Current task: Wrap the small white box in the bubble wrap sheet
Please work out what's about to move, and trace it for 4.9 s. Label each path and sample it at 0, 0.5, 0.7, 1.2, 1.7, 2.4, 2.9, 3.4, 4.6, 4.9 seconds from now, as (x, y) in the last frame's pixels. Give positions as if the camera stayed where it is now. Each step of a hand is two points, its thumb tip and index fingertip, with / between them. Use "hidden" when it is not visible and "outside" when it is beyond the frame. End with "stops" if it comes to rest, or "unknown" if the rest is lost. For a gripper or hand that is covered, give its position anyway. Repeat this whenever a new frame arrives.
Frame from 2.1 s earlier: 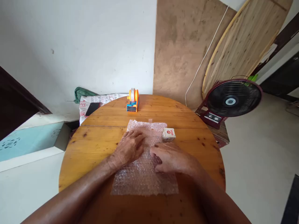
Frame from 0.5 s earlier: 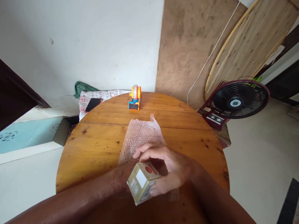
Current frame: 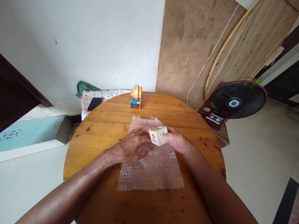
small white box with red logo: (158, 136) (155, 141) (154, 142) (154, 143) (150, 142) (150, 143) (149, 139) (149, 140) (152, 148) (153, 147)
bubble wrap sheet: (149, 159) (147, 150) stops
left hand: (146, 152)/(156, 145) (143, 147)/(150, 133) (143, 147)/(150, 132) (143, 147)/(150, 132) (139, 147)/(150, 131) (145, 150)/(153, 138) (146, 146)/(150, 138) (146, 145)/(151, 138) (145, 166)/(152, 146) (137, 189)/(145, 179)
right hand: (163, 138)/(154, 134) (158, 147)/(155, 139) (159, 149)/(151, 136) (160, 148)/(155, 141) (156, 150)/(149, 136) (155, 155)/(151, 139) (160, 154)/(153, 134) (160, 155)/(152, 132) (164, 141)/(156, 137) (158, 157)/(155, 142)

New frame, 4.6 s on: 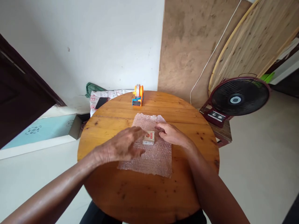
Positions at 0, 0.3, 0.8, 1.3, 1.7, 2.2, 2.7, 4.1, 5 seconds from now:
small white box with red logo: (149, 138) (150, 138) (151, 140) (152, 136) (151, 138) (149, 142) stops
bubble wrap sheet: (148, 147) (147, 146) (147, 144) (149, 133) (151, 134) (151, 137) (151, 137) (145, 136) (149, 136)
left hand: (142, 152)/(148, 137) (136, 171)/(142, 163) (140, 164)/(142, 168) (146, 141)/(145, 143) (149, 136)/(148, 136) (150, 139)/(146, 140) (150, 139)/(145, 139) unknown
right hand: (161, 133)/(154, 130) (154, 147)/(152, 134) (154, 145)/(155, 138) (155, 139)/(152, 130) (157, 136)/(156, 135) (157, 136)/(158, 139) (155, 138)/(154, 136) (150, 139)/(153, 138) (149, 141)/(152, 136)

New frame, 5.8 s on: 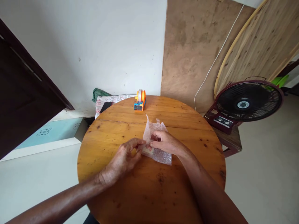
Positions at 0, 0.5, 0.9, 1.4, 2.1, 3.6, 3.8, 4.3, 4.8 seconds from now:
bubble wrap sheet: (154, 145) (154, 145) (154, 145) (153, 143) (151, 138) (146, 137) (146, 137) (143, 139) (144, 140)
left hand: (142, 150)/(146, 145) (145, 146)/(147, 148) (141, 152)/(152, 151) (142, 152)/(151, 151) (146, 155)/(151, 154) (145, 155)/(153, 152) (146, 156)/(150, 156) (141, 154)/(144, 150) (149, 149)/(140, 152)
right hand: (150, 145)/(151, 144) (150, 145)/(151, 142) (153, 146)/(151, 142) (154, 145)/(152, 143) (161, 143)/(163, 146) (152, 141)/(157, 127) (151, 141)/(157, 127) (152, 151)/(153, 133) (152, 153)/(151, 131)

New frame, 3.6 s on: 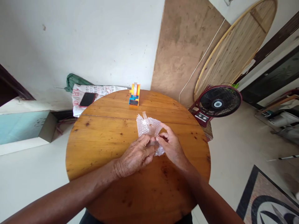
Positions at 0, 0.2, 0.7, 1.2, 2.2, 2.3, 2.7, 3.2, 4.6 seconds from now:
left hand: (151, 151)/(158, 148) (153, 152)/(156, 152) (147, 151)/(152, 147) (155, 145)/(146, 149) (152, 146)/(149, 145) (152, 146)/(149, 145) (152, 145)/(150, 144) (154, 145)/(158, 141) (150, 142)/(153, 141)
right hand: (157, 137)/(159, 124) (156, 137)/(159, 123) (160, 147)/(158, 129) (160, 149)/(156, 128) (154, 123)/(154, 127) (155, 121)/(155, 126) (150, 128)/(148, 129) (149, 129)/(152, 118) (152, 125)/(154, 127)

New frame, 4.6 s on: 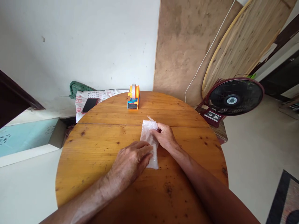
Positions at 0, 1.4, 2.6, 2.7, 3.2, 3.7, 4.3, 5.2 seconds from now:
bubble wrap sheet: (150, 143) (150, 152) (149, 165) (148, 167) (146, 170) (147, 171) (148, 166) (147, 145)
left hand: (149, 153)/(153, 152) (145, 151)/(140, 136) (142, 159)/(146, 158) (141, 163)/(148, 158) (138, 167)/(150, 159) (136, 174)/(150, 167) (141, 168)/(154, 158) (149, 146)/(156, 134)
right hand: (152, 130)/(155, 133) (150, 153)/(154, 152) (154, 168)/(143, 166) (155, 173)/(144, 168) (156, 173)/(145, 165) (156, 190)/(148, 165) (157, 181)/(151, 157) (152, 146)/(151, 138)

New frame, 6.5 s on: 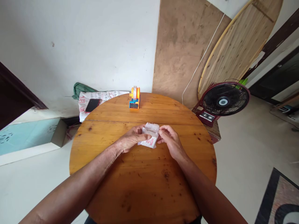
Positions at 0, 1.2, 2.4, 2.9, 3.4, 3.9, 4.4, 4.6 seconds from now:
small white box with red logo: (149, 140) (151, 145) (152, 146) (152, 144) (153, 145) (153, 143) (152, 141) (150, 141)
bubble wrap sheet: (149, 136) (151, 141) (152, 142) (153, 140) (153, 141) (152, 141) (151, 140) (150, 140)
left hand: (153, 137)/(156, 128) (156, 145)/(158, 135) (158, 147)/(160, 137) (156, 143)/(158, 135) (157, 145)/(159, 136) (158, 141)/(157, 135) (154, 132)/(155, 134) (153, 131)/(154, 133)
right hand: (160, 131)/(159, 131) (158, 134)/(155, 134) (158, 137)/(156, 139) (166, 132)/(163, 131) (160, 133)/(159, 130) (158, 135)/(155, 137) (159, 136)/(152, 135) (159, 139)/(151, 137)

